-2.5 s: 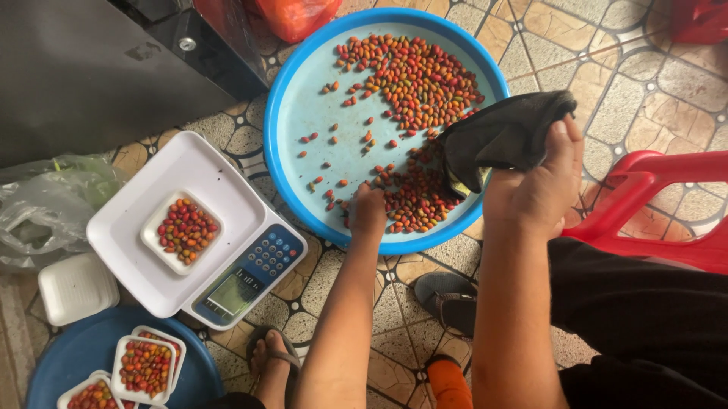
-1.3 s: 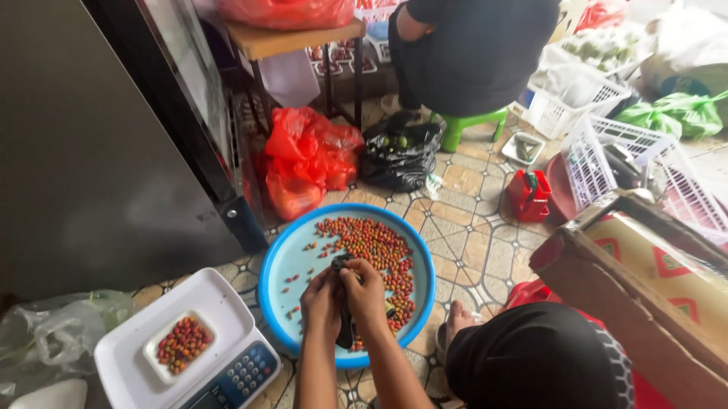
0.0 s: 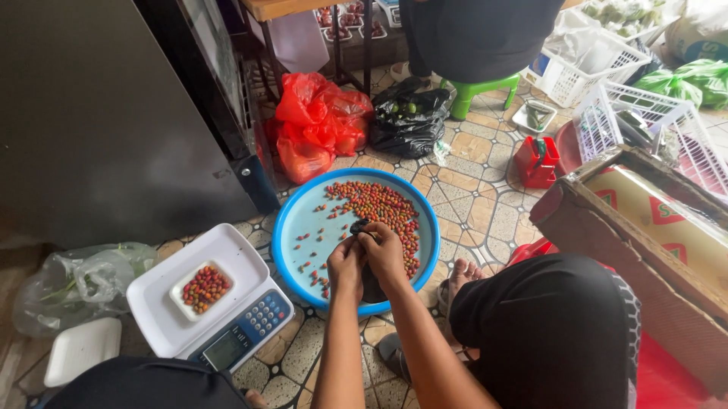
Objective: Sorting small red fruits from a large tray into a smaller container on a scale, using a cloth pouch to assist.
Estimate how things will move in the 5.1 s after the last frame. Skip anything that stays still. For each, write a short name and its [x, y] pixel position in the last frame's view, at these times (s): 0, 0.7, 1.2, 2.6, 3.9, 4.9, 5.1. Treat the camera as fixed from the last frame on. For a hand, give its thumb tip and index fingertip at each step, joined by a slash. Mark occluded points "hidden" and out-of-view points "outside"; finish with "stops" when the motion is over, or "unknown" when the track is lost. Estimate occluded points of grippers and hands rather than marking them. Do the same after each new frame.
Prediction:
black cloth pouch: [365, 259] [365, 251] [349, 249] [348, 251] [349, 248] [359, 261] [355, 261]
left hand: [361, 239]/[362, 233] [364, 241]/[366, 233] [348, 238]/[350, 232] [347, 244]/[349, 236] [343, 241]/[346, 235] [350, 249]/[347, 243] [347, 247]/[345, 241]

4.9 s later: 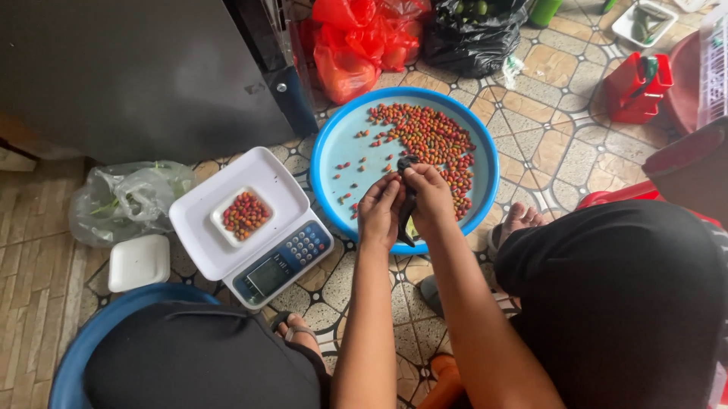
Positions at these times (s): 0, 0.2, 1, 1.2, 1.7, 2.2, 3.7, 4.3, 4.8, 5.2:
black cloth pouch: [406, 195] [402, 194] [388, 193] [370, 206] [367, 213] [376, 209] [367, 210] [369, 207] [369, 204] [374, 200]
left hand: [397, 181]/[394, 174] [395, 179]/[392, 172] [374, 181]/[376, 175] [361, 191]/[362, 185] [285, 214]/[289, 215] [248, 236]/[243, 234] [358, 195]/[354, 190] [366, 192]/[363, 189] [358, 191]/[356, 186] [360, 187]/[358, 185]
right hand: [406, 171]/[409, 169] [405, 170]/[408, 169] [387, 172]/[388, 170] [366, 181]/[368, 180] [366, 182]/[369, 180] [383, 177]/[386, 174] [357, 188]/[358, 183] [361, 186]/[365, 181] [363, 185]/[365, 179] [368, 180]/[369, 173]

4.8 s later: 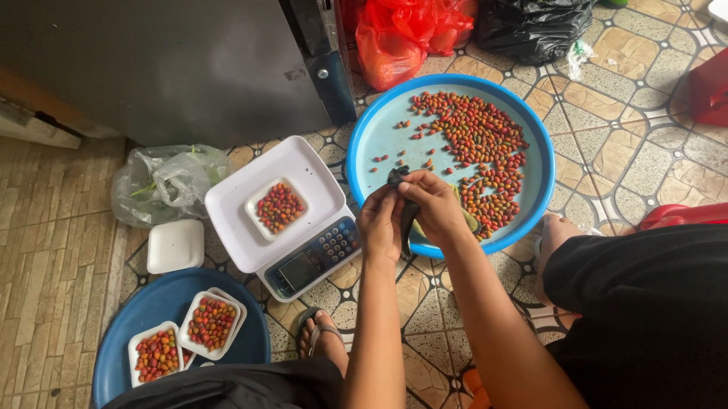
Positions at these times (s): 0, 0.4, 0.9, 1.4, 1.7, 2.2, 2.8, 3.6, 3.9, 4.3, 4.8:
black cloth pouch: [405, 204] [411, 201] [405, 204] [403, 207] [406, 207] [400, 210] [393, 216] [397, 218] [393, 218] [390, 218] [399, 210]
left hand: [395, 190]/[392, 184] [397, 186]/[394, 183] [398, 189]/[392, 188] [400, 190]/[394, 188] [395, 190]/[393, 185] [393, 190]/[390, 184] [378, 194]/[378, 190] [302, 212]/[298, 209] [296, 210]/[295, 201] [301, 219]/[297, 206] [387, 200]/[382, 189]
right hand: [400, 184]/[403, 177] [406, 179]/[408, 171] [398, 180]/[400, 173] [398, 180]/[400, 175] [399, 182]/[401, 176] [394, 185]/[397, 180] [385, 193]/[388, 188] [400, 191]/[403, 188] stops

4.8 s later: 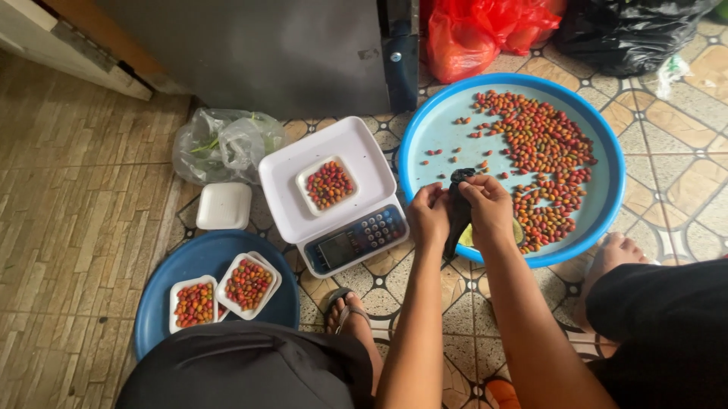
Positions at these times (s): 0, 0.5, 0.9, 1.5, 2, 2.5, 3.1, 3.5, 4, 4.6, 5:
black cloth pouch: [458, 209] [446, 199] [464, 210] [458, 205] [454, 204] [461, 209] [457, 209] [493, 191] [570, 167] [671, 163] [657, 165]
left hand: [447, 196]/[443, 185] [440, 191]/[441, 185] [462, 192]/[458, 186] [452, 186]/[447, 179] [450, 187]/[447, 178] [455, 193]/[455, 188] [355, 171]/[355, 174] [313, 194]/[312, 193] [310, 187]/[318, 191] [432, 200]/[436, 203] [435, 211]/[440, 212]
right hand: [462, 186]/[467, 183] [441, 188]/[444, 183] [467, 179]/[469, 175] [463, 179]/[467, 174] [463, 177]/[465, 175] [461, 186]/[465, 184] [472, 180]/[477, 176] [531, 158]/[541, 159] [638, 144]/[651, 147] outside outside

